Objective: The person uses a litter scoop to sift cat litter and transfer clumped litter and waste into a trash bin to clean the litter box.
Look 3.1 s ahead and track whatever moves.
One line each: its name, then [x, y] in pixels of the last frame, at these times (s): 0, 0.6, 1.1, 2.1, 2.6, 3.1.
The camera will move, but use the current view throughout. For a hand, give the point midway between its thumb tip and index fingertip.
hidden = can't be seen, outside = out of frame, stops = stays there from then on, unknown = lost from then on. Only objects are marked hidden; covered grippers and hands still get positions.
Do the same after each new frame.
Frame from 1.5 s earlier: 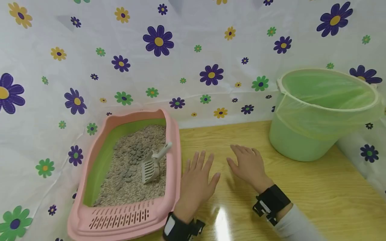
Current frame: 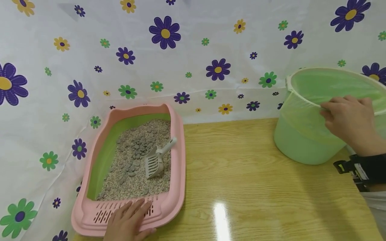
green trash bin with liner: [327, 114] [322, 116] [311, 118] [291, 120] [279, 122] [268, 123]
right hand: [308, 110] [299, 116] [291, 118] [272, 122] [260, 125] [249, 126]

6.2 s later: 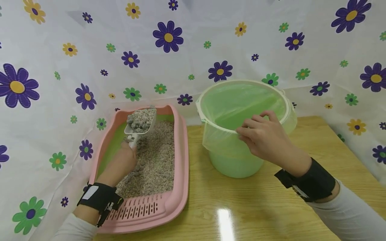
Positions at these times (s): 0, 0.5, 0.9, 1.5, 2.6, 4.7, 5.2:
gray slotted litter scoop: [139, 126] [139, 125] [155, 145] [138, 135] [136, 133] hidden hidden
left hand: [130, 146] [128, 147] [136, 161] [124, 153] [120, 153] unknown

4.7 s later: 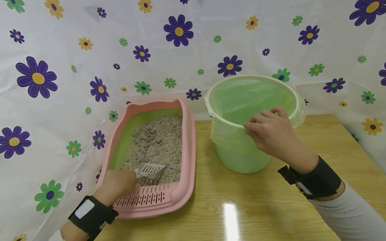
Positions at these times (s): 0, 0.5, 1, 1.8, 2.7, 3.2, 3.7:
gray slotted litter scoop: hidden hidden [151, 122] [141, 106] [136, 126] [142, 129] [145, 130]

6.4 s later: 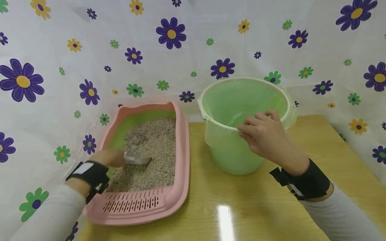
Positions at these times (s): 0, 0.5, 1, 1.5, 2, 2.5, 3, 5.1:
gray slotted litter scoop: hidden hidden hidden [138, 106] [152, 128] [145, 129] [133, 126] hidden

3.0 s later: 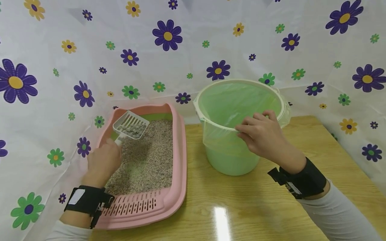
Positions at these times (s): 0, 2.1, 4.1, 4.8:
gray slotted litter scoop: [129, 128] hidden [135, 124] [139, 125]

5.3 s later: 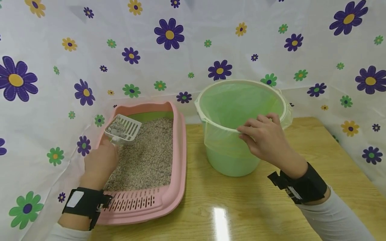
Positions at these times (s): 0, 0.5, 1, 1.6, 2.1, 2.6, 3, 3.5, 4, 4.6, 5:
gray slotted litter scoop: [122, 131] [126, 124] [125, 129] [121, 132] [131, 108] [131, 117] [131, 126] [111, 182] [117, 176] stops
left hand: [113, 148] [116, 145] [115, 148] [112, 148] [118, 129] unknown
right hand: [230, 132] [230, 132] [229, 132] [230, 132] [229, 132] [230, 132] [229, 131] [228, 132] [172, 151] [161, 149] [162, 153]

